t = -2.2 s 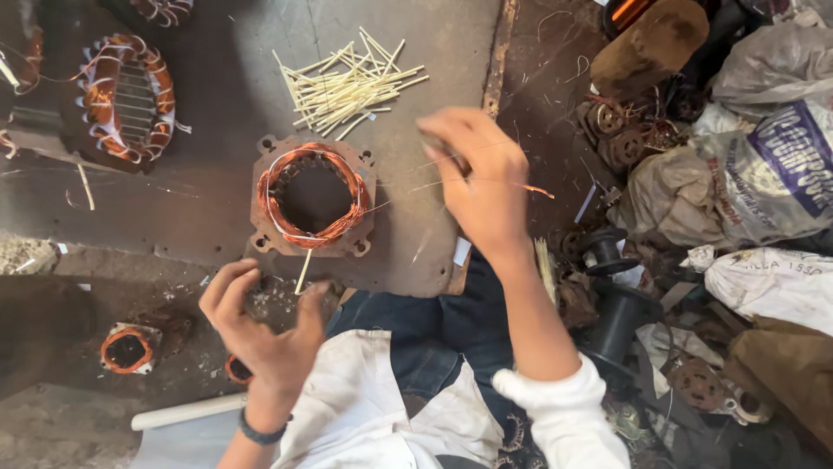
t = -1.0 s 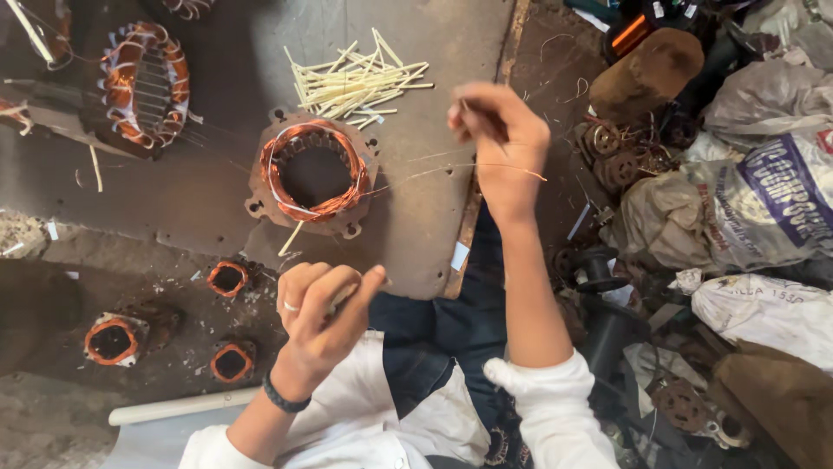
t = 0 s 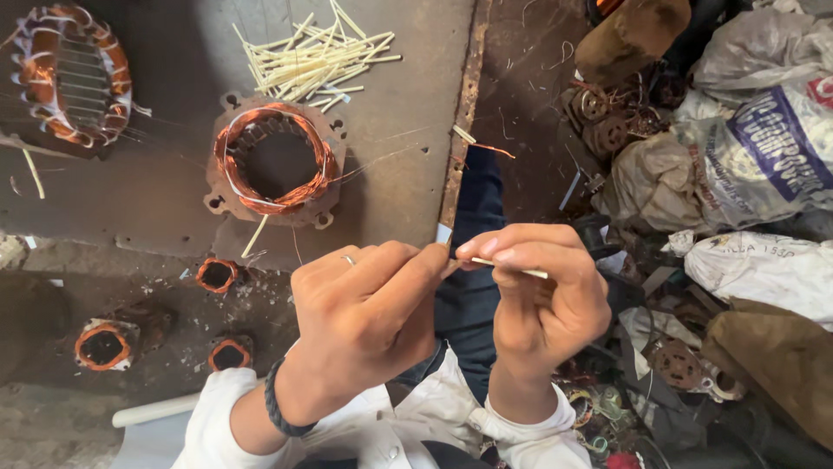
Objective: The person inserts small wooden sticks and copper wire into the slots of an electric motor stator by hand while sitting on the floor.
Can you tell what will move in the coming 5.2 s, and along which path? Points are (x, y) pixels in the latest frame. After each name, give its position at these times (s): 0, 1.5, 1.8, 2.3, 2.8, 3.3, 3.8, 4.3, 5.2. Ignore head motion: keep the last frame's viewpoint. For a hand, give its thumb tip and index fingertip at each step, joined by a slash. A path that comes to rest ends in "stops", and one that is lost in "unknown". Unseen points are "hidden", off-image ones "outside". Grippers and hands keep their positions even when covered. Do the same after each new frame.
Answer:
copper-wound motor stator: (276, 162) (276, 162) (276, 162) (276, 162) (276, 162) (276, 162) (275, 185) (266, 175) (278, 185)
thin cream sleeve stick: (510, 267) (496, 270) (472, 273) (456, 281) (382, 310) (302, 244) (302, 244) (296, 252) (289, 262)
left hand: (420, 274)/(442, 250) (447, 276)/(445, 243) (442, 299)/(427, 242) (409, 295)/(388, 268) (423, 373)/(440, 343) (223, 387)/(224, 367) (181, 308)/(165, 221) (322, 222)/(356, 184) (329, 295)/(339, 288)
right hand: (503, 254)/(508, 258) (482, 274)/(494, 263) (459, 277)/(474, 270) (439, 275)/(453, 271) (394, 318)/(387, 300) (325, 237)/(353, 173) (329, 251)/(364, 187) (438, 232)/(432, 231) (337, 322)/(334, 312)

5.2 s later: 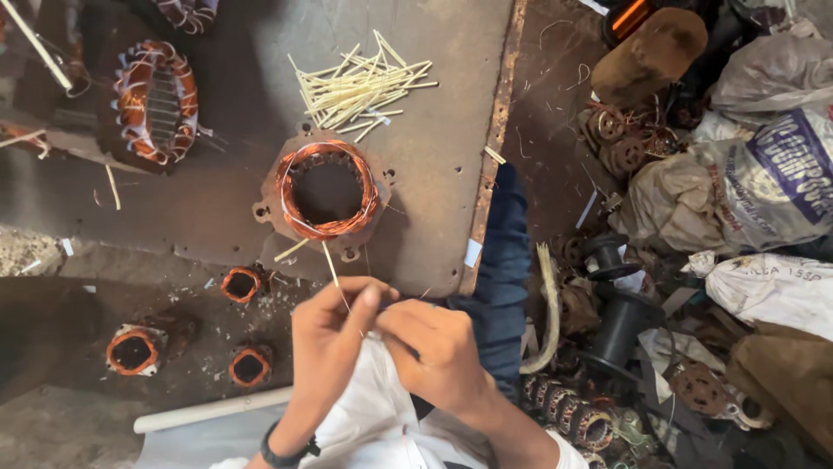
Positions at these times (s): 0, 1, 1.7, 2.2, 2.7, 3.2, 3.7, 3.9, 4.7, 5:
left hand: (368, 296)/(377, 290) (379, 249)/(416, 206) (371, 244)/(393, 230) (377, 253)/(387, 240) (376, 253)/(383, 242) (364, 263)/(380, 243) (362, 259)/(378, 245) (362, 261)/(372, 247) (367, 255)/(384, 241) (390, 258)/(386, 242)
right hand: (379, 322)/(377, 312) (434, 230)/(431, 233) (407, 256)/(420, 225) (411, 249)/(416, 243) (412, 247)/(414, 242) (408, 254)/(416, 255) (399, 260)/(407, 257) (402, 256)/(410, 255) (410, 249)/(412, 242) (497, 215)/(498, 216)

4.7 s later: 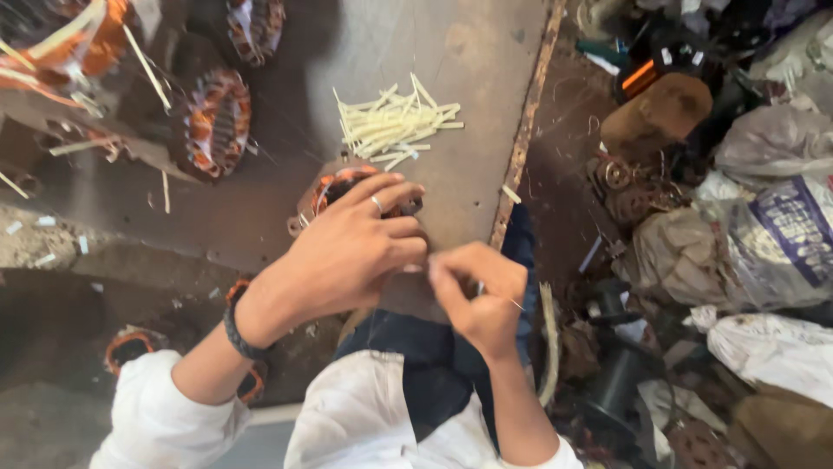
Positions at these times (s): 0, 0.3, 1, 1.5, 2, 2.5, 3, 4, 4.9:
copper-wound motor stator: (353, 212) (353, 207) (360, 208) (358, 208) (361, 210) (360, 208) (358, 205) (372, 211) (371, 209)
left hand: (388, 273)/(406, 261) (409, 277)/(407, 261) (403, 267)/(414, 259) (399, 273)/(403, 269) (398, 271)/(406, 266) (400, 265)/(401, 263) (405, 274)/(424, 247) (336, 287)/(362, 256) (357, 290)/(382, 255)
right hand: (427, 270)/(429, 264) (507, 244)/(508, 244) (440, 264)/(446, 257) (433, 269)/(438, 263) (421, 279)/(429, 273) (425, 275)/(429, 267) (543, 243)/(552, 231) (398, 283)/(405, 270) (401, 265)/(401, 246)

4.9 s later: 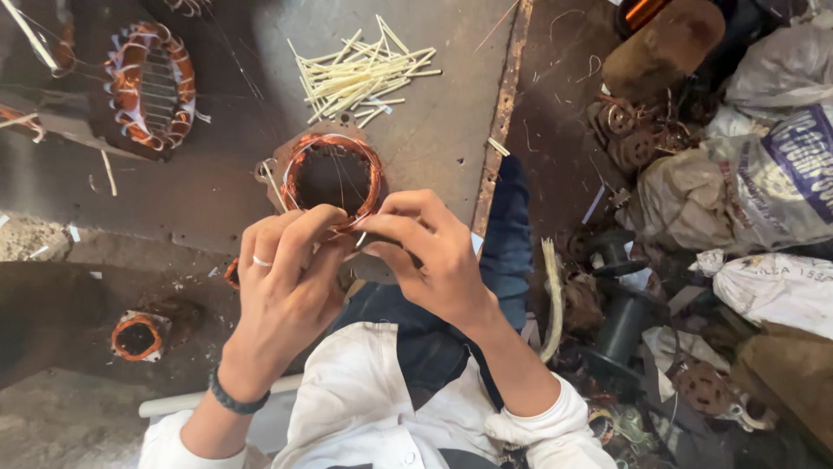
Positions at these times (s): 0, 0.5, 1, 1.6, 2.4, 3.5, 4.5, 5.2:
thin cream sleeve stick: (354, 240) (358, 229) (365, 227) hidden hidden (358, 230) stops
thin cream sleeve stick: hidden hidden hidden (378, 111) (620, 247) (554, 260) (414, 289) (370, 258)
left hand: (329, 273)/(351, 234) (338, 250)/(353, 228) (339, 252)/(346, 235) (333, 304)/(342, 285) (502, 254)/(509, 251) (492, 272)/(511, 241) (458, 406)/(487, 362) (367, 277)/(360, 272)
right hand: (373, 243)/(368, 223) (395, 228)/(377, 214) (386, 206)/(409, 186) (394, 118)/(381, 99) (584, 246)/(586, 251) (517, 261)/(534, 260) (398, 288)/(396, 271) (391, 175)/(396, 162)

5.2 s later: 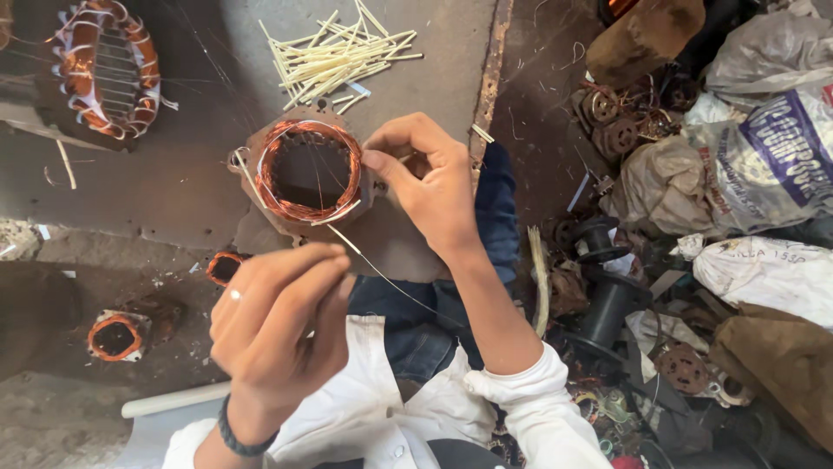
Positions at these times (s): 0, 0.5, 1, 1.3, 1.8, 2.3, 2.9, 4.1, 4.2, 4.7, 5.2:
left hand: (344, 265)/(335, 260) (357, 191)/(350, 157) (170, 140)/(143, 111) (280, 241)/(243, 202) (378, 232)/(397, 177) (375, 218)/(379, 209) (380, 220)/(384, 208) (367, 228)/(374, 216) (365, 232)/(367, 219) (362, 239)/(370, 222) (370, 238)/(368, 223)
right hand: (369, 159)/(373, 145) (381, 155)/(385, 148) (577, 194)/(579, 190) (365, 323)/(367, 291) (458, 186)/(443, 200) (455, 181)/(439, 199) (409, 207)/(411, 194) (410, 220)/(413, 215) (391, 241)/(398, 233) (395, 241)/(400, 234) (394, 246)/(401, 240)

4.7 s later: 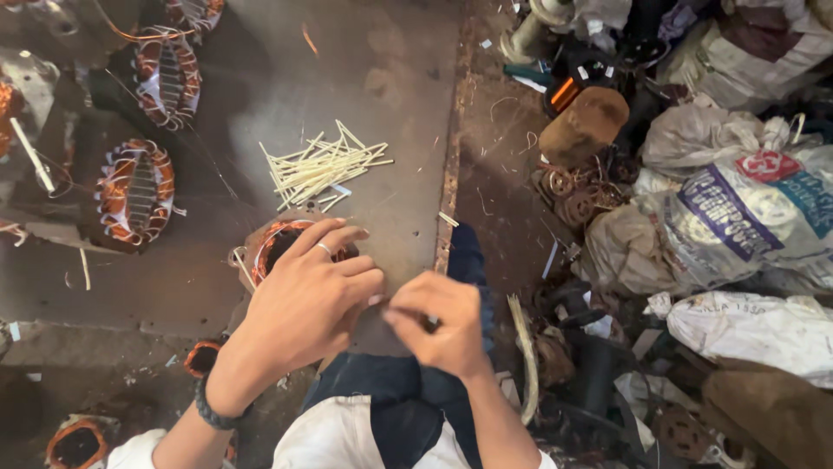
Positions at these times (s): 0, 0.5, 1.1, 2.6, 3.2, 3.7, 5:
left hand: (356, 307)/(362, 292) (363, 306)/(361, 293) (364, 306)/(361, 297) (368, 305)/(368, 292) (372, 294)/(375, 285) (364, 303)/(366, 294) (362, 306)/(387, 264)
right hand: (384, 307)/(388, 301) (384, 312)/(390, 306) (403, 296)/(405, 292) (513, 254)/(510, 250) (404, 289)/(406, 280) (395, 299)/(398, 293) (419, 286)/(419, 269)

